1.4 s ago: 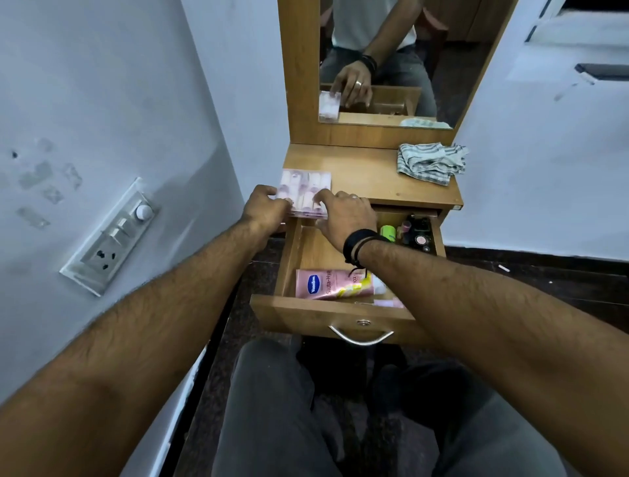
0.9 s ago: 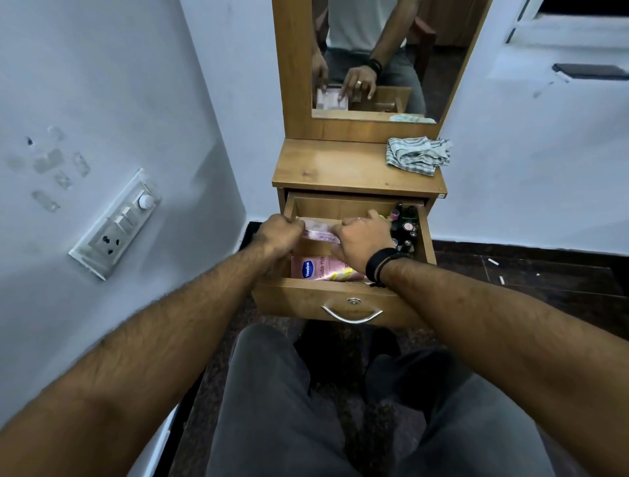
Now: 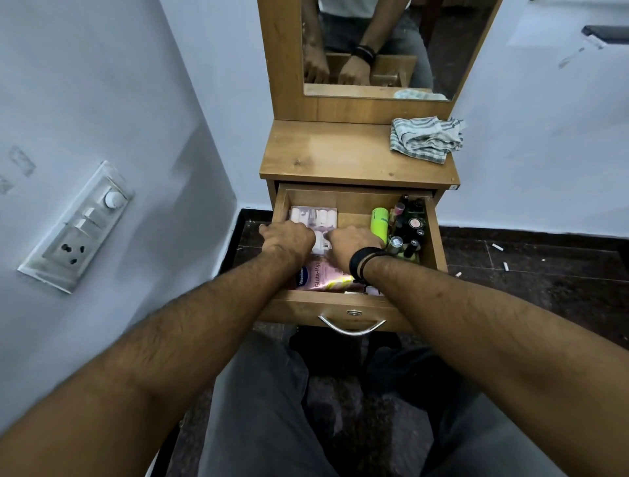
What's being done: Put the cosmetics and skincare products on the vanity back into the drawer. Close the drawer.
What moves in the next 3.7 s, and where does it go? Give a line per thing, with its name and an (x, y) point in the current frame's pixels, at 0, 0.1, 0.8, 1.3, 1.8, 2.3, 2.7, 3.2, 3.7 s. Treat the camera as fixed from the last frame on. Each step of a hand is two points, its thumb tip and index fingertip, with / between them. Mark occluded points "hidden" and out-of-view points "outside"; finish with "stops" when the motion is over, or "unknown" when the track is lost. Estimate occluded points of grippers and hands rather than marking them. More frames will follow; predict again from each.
wooden drawer with metal handle: (351, 303) (351, 303) (351, 303) (351, 303) (354, 283) (354, 255) (353, 233) (353, 214) (354, 202)
left hand: (294, 257)/(295, 238) (294, 257)/(295, 238) (323, 250)/(326, 234) (351, 365)/(341, 336) (328, 374)/(343, 312) (333, 345)/(344, 283) (334, 316)/(344, 257) (332, 287)/(345, 235) (335, 263)/(346, 215)
right hand: (330, 248)/(327, 239) (330, 249)/(328, 242) (338, 247)/(344, 241) (368, 350)/(376, 337) (361, 362)/(363, 322) (364, 327)/(364, 285) (361, 299)/(363, 262) (362, 272)/(362, 238) (364, 250)/(363, 217)

